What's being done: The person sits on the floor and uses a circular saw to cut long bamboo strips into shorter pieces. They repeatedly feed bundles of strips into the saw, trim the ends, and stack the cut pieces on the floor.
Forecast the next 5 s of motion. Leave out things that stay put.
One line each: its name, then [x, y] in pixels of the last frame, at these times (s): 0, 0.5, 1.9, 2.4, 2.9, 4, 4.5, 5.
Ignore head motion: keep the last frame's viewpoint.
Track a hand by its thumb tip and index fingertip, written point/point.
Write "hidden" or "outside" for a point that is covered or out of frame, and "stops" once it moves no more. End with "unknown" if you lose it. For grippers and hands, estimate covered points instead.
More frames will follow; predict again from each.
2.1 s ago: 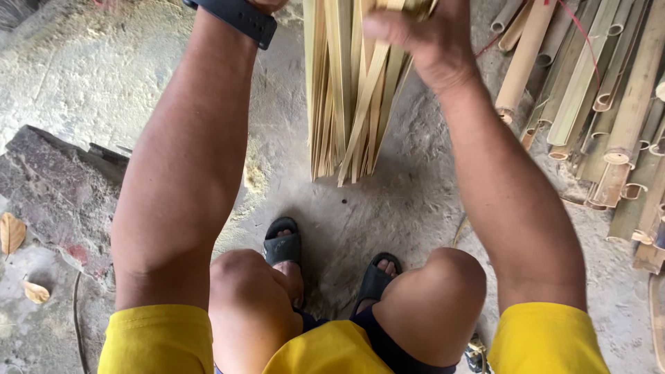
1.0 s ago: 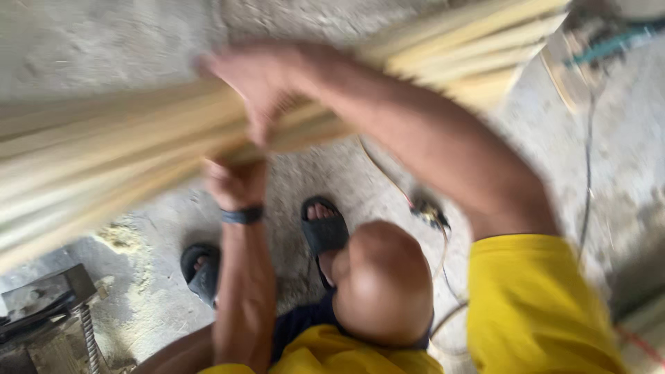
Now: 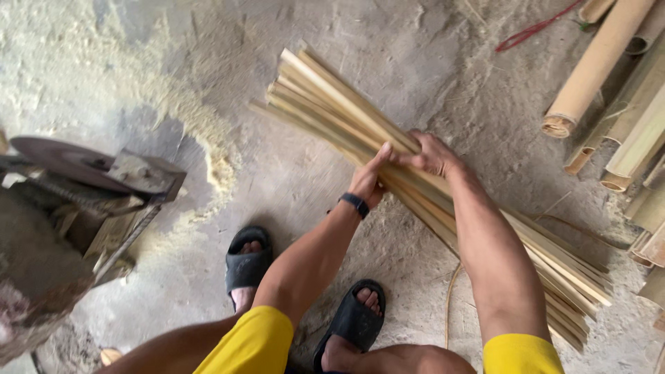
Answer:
large bundle of bamboo strips: [426, 192] [443, 192] [443, 192] [443, 192] [443, 192] [443, 192] [440, 200] [420, 205]
thin bamboo strip: hidden hidden [486, 292] [511, 326] [490, 310] [446, 253] hidden hidden
thin bamboo strip: hidden hidden outside [457, 283] hidden hidden hidden hidden
left hand: [395, 133]/[392, 137] [404, 173]/[408, 168] [349, 246]/[341, 231] [331, 249]/[330, 222] [255, 305]/[266, 264] [226, 299]/[236, 262] [244, 294]/[249, 256] [322, 257]/[315, 225]
right hand: [368, 155]/[382, 131] [462, 216]/[476, 215] outside [483, 310]/[494, 301] [472, 281]/[474, 275] [414, 223]/[442, 194] [416, 222]/[446, 185] [443, 219]/[456, 189]

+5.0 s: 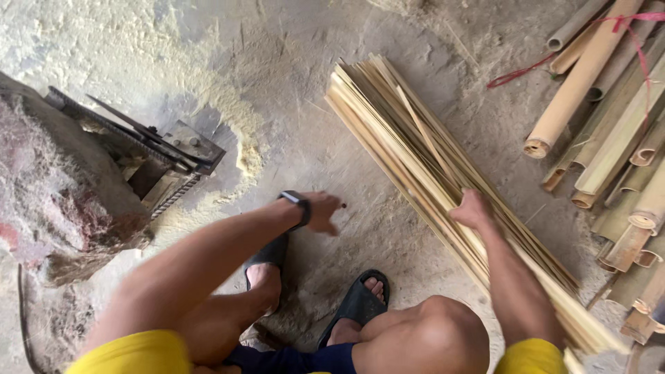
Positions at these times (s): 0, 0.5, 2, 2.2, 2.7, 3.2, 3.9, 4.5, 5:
small bundle of bamboo strips: [473, 223] [493, 242] [401, 111] [388, 118] [447, 104] [446, 99] [355, 140] [327, 271] [311, 270]
left hand: [341, 236]/[334, 211] [439, 158]/[437, 160] [380, 176]/[366, 116] [381, 188]/[308, 119] [440, 139]/outside [409, 195]/[371, 32] [283, 172]/[307, 85] [233, 199]/[255, 180] [165, 216]/[237, 186]
right hand: [447, 213]/[458, 189] [463, 229]/[472, 185] [340, 114]/[363, 71] [339, 112]/[358, 52] [397, 91]/[424, 52] [361, 113]/[394, 72] [390, 192]/[399, 191] [340, 305]/[341, 280] [381, 187]/[371, 165]

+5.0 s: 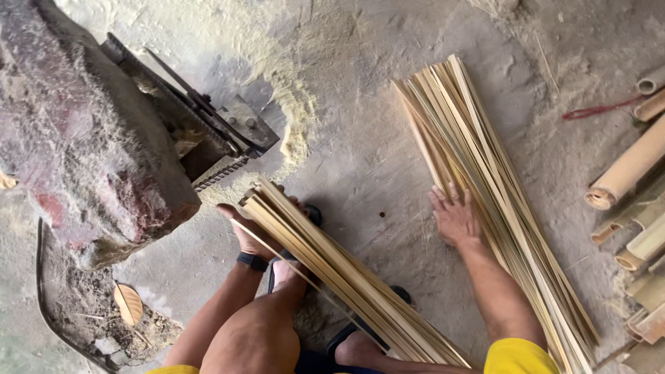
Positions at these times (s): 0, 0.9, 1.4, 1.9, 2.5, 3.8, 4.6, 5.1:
large bundle of bamboo strips: [494, 213] [493, 187] stops
small bundle of bamboo strips: [348, 286] [347, 280] [330, 287] [336, 272] [323, 256] [319, 256] [322, 253] [311, 259]
thin bamboo strip: hidden hidden hidden [329, 210] [270, 166] [372, 208] stops
thin bamboo strip: hidden hidden hidden hidden hidden [273, 167] [315, 194] [340, 211]
left hand: [207, 199]/[284, 178] [290, 192]/[303, 184] [277, 197]/[282, 177] [275, 189]/[287, 179] [280, 185]/[279, 173] [272, 191]/[281, 180] [274, 185]/[277, 176] [256, 204]/[263, 189]
right hand: [428, 205]/[421, 178] [322, 213]/[322, 201] [292, 231]/[299, 215] [308, 200]/[307, 189] [261, 162]/[257, 147] [273, 170]/[270, 156] [314, 200]/[312, 195] [324, 182]/[322, 177]

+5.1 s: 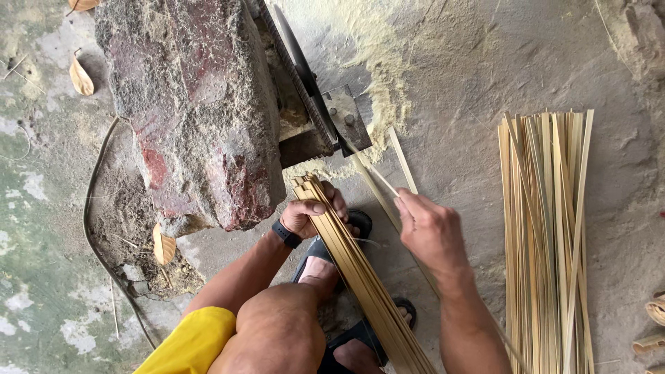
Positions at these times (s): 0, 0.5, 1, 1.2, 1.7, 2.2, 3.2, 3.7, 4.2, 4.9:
thin bamboo strip: [395, 192] [353, 166] [369, 178] [377, 195] [421, 247] hidden hidden hidden hidden hidden
left hand: [326, 203]/[336, 189] [339, 190]/[348, 177] [346, 185]/[349, 175] [346, 185]/[349, 176] [346, 185]/[348, 173] [350, 183]/[349, 175] [347, 183]/[347, 167] [345, 187]/[345, 166] [348, 185]/[350, 178] [350, 185]/[348, 175]
right hand: [399, 203]/[397, 196] [353, 168]/[354, 160] [368, 185]/[366, 172] [384, 214]/[390, 197] [356, 174]/[357, 162] [378, 205]/[382, 191] [371, 189]/[372, 179] [364, 185]/[364, 175] [373, 196]/[377, 184] [366, 224]/[368, 210]

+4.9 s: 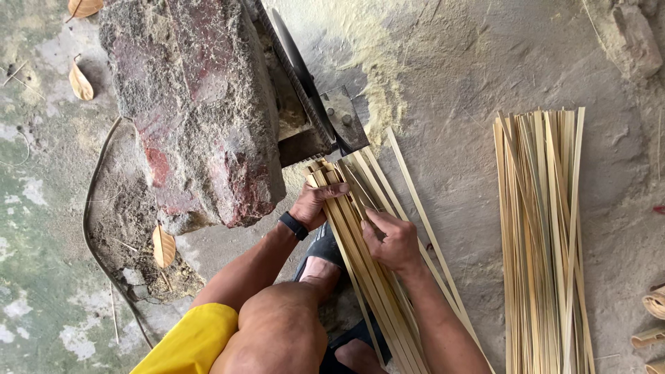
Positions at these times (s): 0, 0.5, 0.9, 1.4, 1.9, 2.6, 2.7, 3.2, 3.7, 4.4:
right hand: [365, 223]/[366, 209] [374, 209]/[371, 203] [348, 172]/[350, 159] [373, 218]/[373, 209] [347, 170]/[348, 159] [367, 209]/[366, 206] [373, 207]/[373, 203] [372, 202]/[372, 193] [344, 165]/[346, 161] [360, 185]/[361, 176]

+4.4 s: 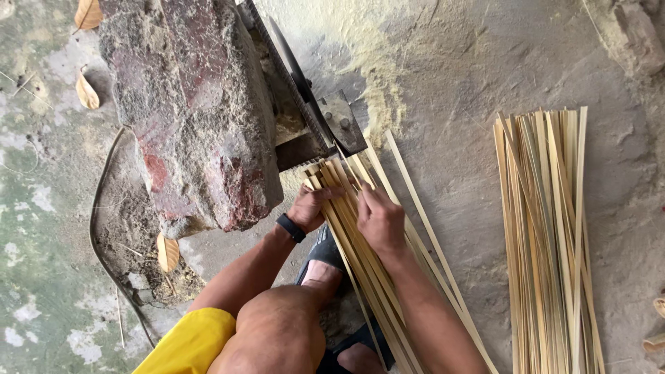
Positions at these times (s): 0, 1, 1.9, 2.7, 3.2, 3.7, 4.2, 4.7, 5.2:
left hand: [343, 187]/[347, 171] [324, 193]/[337, 180] [347, 179]/[348, 173] stops
right hand: [360, 188]/[361, 179] [391, 208]/[391, 197] [376, 204]/[379, 190] [353, 178]/[354, 168] [366, 195]/[366, 189] [364, 188]/[362, 179] [370, 206]/[376, 192] [364, 187]/[364, 175] [360, 186]/[359, 174]

